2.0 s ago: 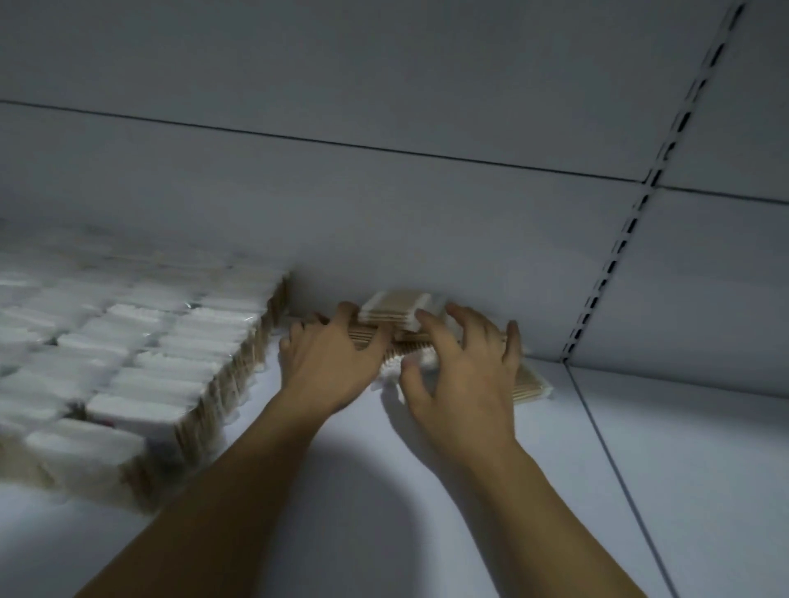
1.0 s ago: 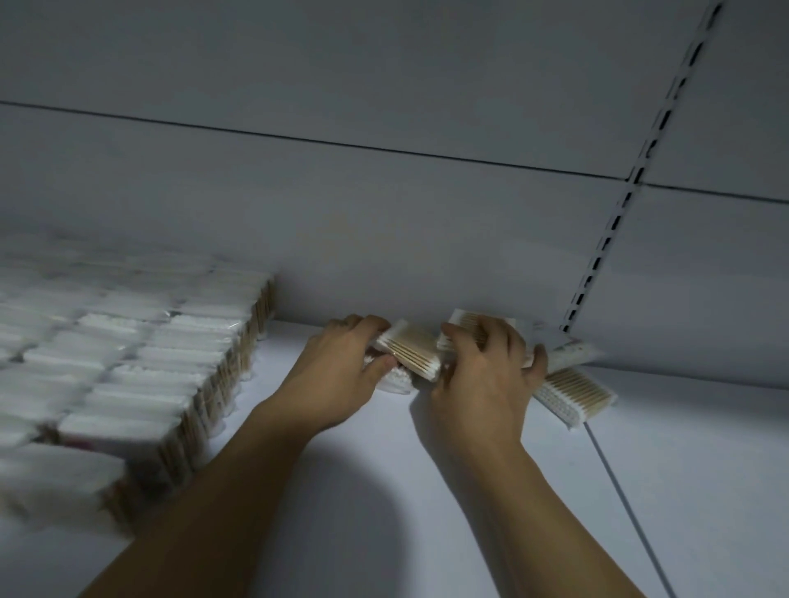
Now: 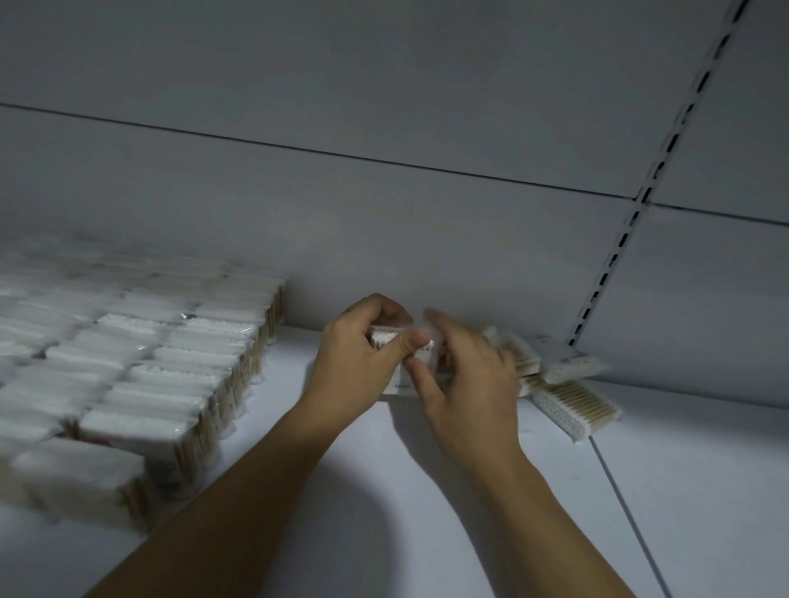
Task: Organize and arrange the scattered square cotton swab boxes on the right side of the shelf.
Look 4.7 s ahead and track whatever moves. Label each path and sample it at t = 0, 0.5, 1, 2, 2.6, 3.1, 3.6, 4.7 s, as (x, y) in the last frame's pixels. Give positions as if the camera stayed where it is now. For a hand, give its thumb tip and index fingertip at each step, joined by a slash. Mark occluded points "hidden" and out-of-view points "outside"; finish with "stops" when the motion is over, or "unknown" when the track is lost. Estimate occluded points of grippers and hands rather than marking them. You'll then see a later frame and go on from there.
square cotton swab box: (404, 358) (451, 334) (352, 293) (301, 296) (301, 296) hidden hidden hidden
square cotton swab box: (404, 376) (407, 371) (386, 369) (365, 323) (343, 291) (315, 307) (305, 305) (302, 316)
square cotton swab box: hidden hidden hidden (438, 329) (438, 329) (438, 329) (438, 329) (394, 358)
left hand: (426, 329)/(408, 315) (388, 330)/(378, 318) (403, 395)/(369, 353) (335, 301)/(335, 331) (353, 353)/(349, 349) (317, 346)/(309, 329) (315, 344)/(314, 322) (376, 369)/(380, 331)
right hand: (408, 358)/(427, 315) (476, 342)/(491, 325) (357, 279)/(367, 272) (375, 286)/(374, 273) (354, 290)/(360, 263) (325, 318)/(325, 287) (326, 312)/(320, 297) (407, 366)/(401, 352)

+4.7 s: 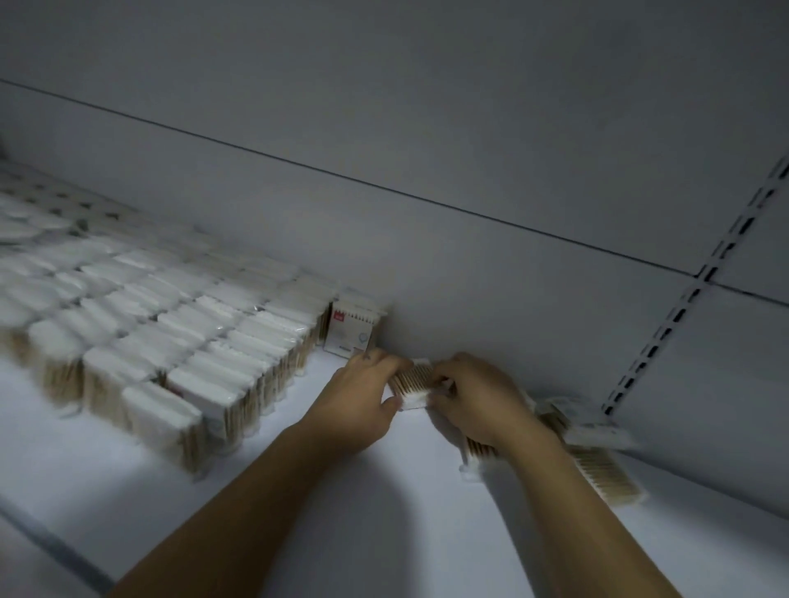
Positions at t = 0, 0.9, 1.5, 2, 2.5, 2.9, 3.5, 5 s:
square cotton swab box: (413, 382) (403, 358) (341, 335) (346, 341) (346, 341) (346, 341) hidden hidden
square cotton swab box: (549, 419) hidden hidden (484, 399) (448, 377) (424, 375) (331, 345) (336, 347)
square cotton swab box: (478, 453) (478, 453) (478, 453) (478, 453) (478, 453) (478, 453) (478, 453) (440, 366)
left hand: (401, 389)/(412, 355) (394, 344)/(379, 343) (383, 373)/(369, 347) (448, 424)/(456, 389) (427, 374)/(417, 361) (367, 391)/(358, 366) (345, 402)/(349, 374) (392, 362)/(385, 364)
right hand: (430, 393)/(428, 379) (416, 354)/(419, 341) (360, 338)/(370, 308) (482, 409)/(485, 382) (452, 360)/(456, 330) (435, 359)/(441, 333) (342, 328)/(344, 319) (448, 365)/(452, 333)

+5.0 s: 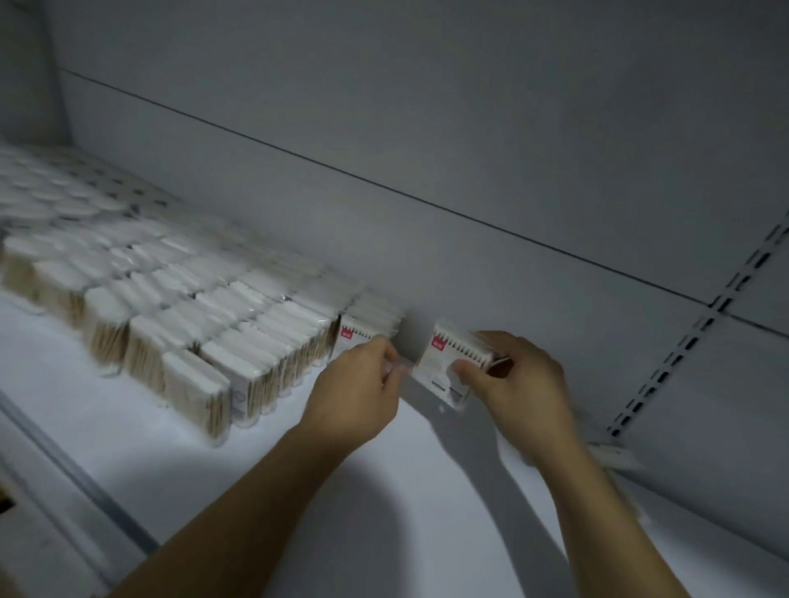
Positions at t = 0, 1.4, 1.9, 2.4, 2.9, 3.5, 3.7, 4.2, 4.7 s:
square cotton swab box: (451, 365) (353, 354) (353, 354) (353, 354) (353, 354) (353, 354) (353, 354) (353, 354) hidden
square cotton swab box: (613, 456) (613, 456) (568, 437) (561, 433) (543, 420) (473, 363) (423, 356) (386, 364) (350, 363)
left hand: (406, 358)/(398, 361) (487, 389)/(483, 356) (497, 431)/(496, 406) (498, 433)/(502, 408) (532, 482)/(540, 400) (452, 361)/(459, 362) (389, 381)/(378, 365) (358, 380)/(343, 394) (356, 387)/(352, 376)
right hand: (459, 366)/(466, 337) (507, 375)/(517, 339) (531, 449)/(556, 410) (540, 458)/(554, 408) (566, 384)/(559, 382) (489, 349)/(496, 334) (447, 352)/(457, 343) (403, 363)/(415, 351) (364, 367)/(368, 344)

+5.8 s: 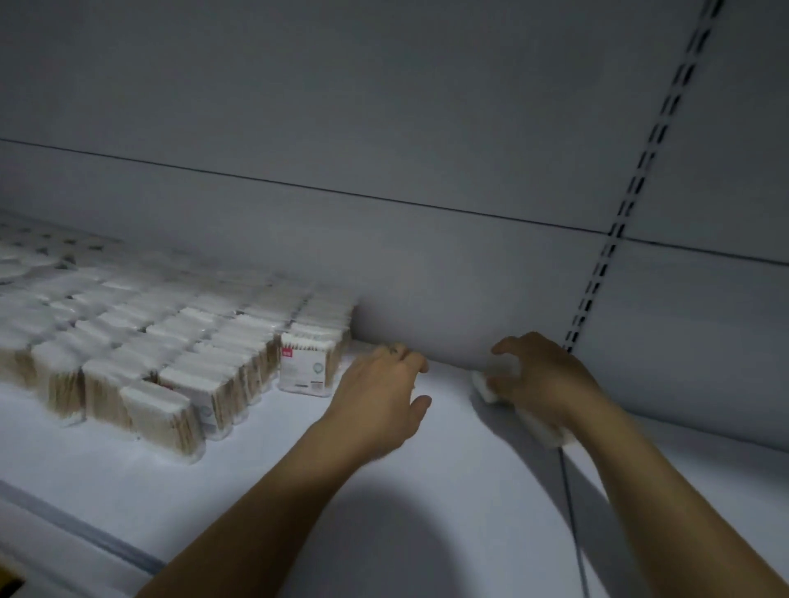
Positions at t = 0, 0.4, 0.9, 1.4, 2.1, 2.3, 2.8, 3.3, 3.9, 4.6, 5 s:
square cotton swab box: (496, 382) (495, 389) (459, 367) (420, 361) (297, 368) (298, 365) (295, 372) (295, 372) (295, 372) (295, 372) hidden
square cotton swab box: (546, 428) (546, 428) (546, 428) (546, 428) (546, 428) (546, 428) (546, 428) (528, 415) (509, 402) (408, 381) (288, 386)
left hand: (434, 387)/(430, 354) (478, 408)/(478, 360) (438, 367)/(444, 356) (374, 375)/(372, 350) (304, 407)/(299, 395) (309, 406)/(305, 393) (473, 378)/(464, 357) (511, 435)/(500, 380) (512, 439)/(492, 367) (395, 381)/(379, 344) (233, 362)/(222, 330)
right hand: (485, 379)/(488, 344) (510, 407)/(516, 381) (475, 377)/(502, 335) (432, 352)/(442, 342) (303, 363)/(314, 348) (301, 358)/(313, 327) (505, 355)/(511, 346) (524, 407)/(539, 387) (518, 403)/(526, 378) (425, 384)/(433, 369) (303, 378)/(306, 368)

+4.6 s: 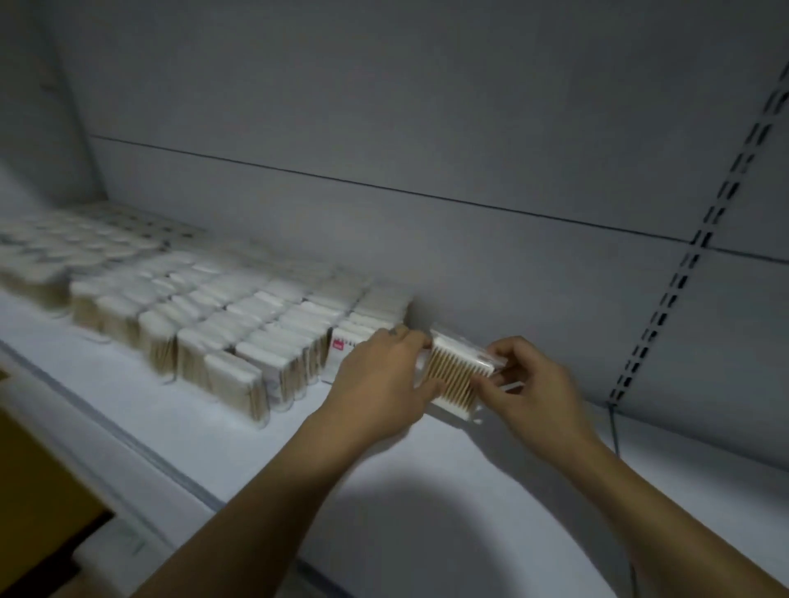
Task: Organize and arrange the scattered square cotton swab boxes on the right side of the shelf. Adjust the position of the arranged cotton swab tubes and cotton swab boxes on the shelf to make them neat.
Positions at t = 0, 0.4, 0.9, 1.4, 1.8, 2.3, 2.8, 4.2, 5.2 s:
square cotton swab box: (459, 375) (344, 369) (345, 369) (331, 371) (292, 376) (292, 376) hidden hidden hidden
square cotton swab box: (237, 386) (237, 386) (237, 386) (248, 394) (243, 391) (134, 369) hidden hidden hidden
left hand: (444, 376)/(430, 339) (297, 341)/(289, 312) (254, 392)/(246, 343) (241, 382)/(244, 357) (230, 378)/(246, 346) (113, 345)/(126, 299) outside outside outside
right hand: (474, 382)/(483, 367) (356, 364)/(360, 355) (353, 367)/(365, 336) (348, 344)/(364, 302) (291, 333)/(297, 301) (158, 333)/(174, 279) outside outside outside

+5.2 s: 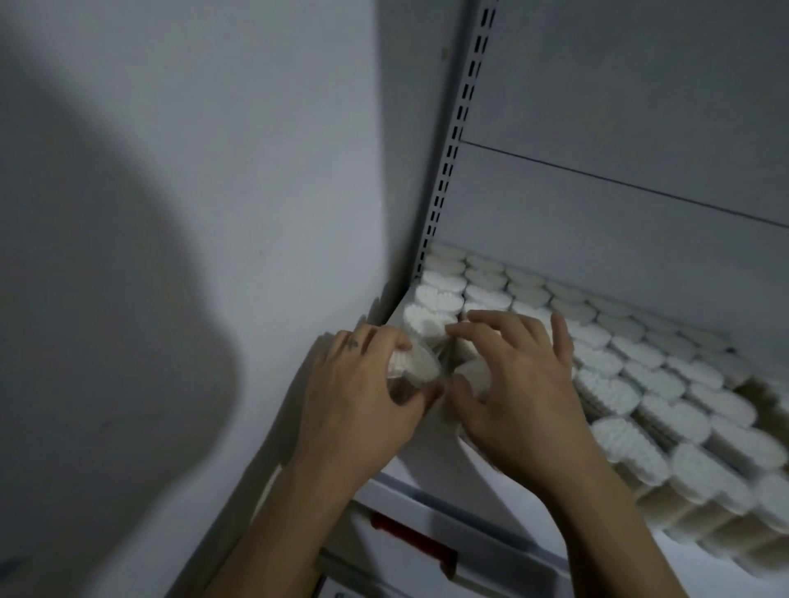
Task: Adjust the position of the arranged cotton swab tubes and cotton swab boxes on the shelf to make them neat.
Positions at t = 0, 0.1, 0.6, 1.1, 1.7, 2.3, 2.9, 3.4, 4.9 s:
heart-shaped cotton swab tube: (413, 366) (400, 364) (420, 318) (423, 353) (420, 370) (421, 368) (426, 361) stops
heart-shaped cotton swab tube: (470, 382) (470, 382) (470, 382) (470, 382) (470, 382) (480, 404) (495, 354) (510, 293) (472, 390)
left hand: (440, 391)/(412, 351) (431, 388)/(405, 348) (392, 287)/(408, 263) (432, 379)/(422, 315) (418, 399)/(428, 332) (425, 388)/(419, 343) (467, 357)/(462, 317) (509, 311)/(503, 252) (442, 361)/(444, 338)
right hand: (449, 374)/(439, 328) (453, 366)/(440, 320) (430, 308)/(427, 264) (452, 347)/(426, 318) (477, 376)/(459, 342) (479, 421)/(476, 366) (492, 346)/(505, 309) (574, 258)/(559, 254) (468, 406)/(485, 376)

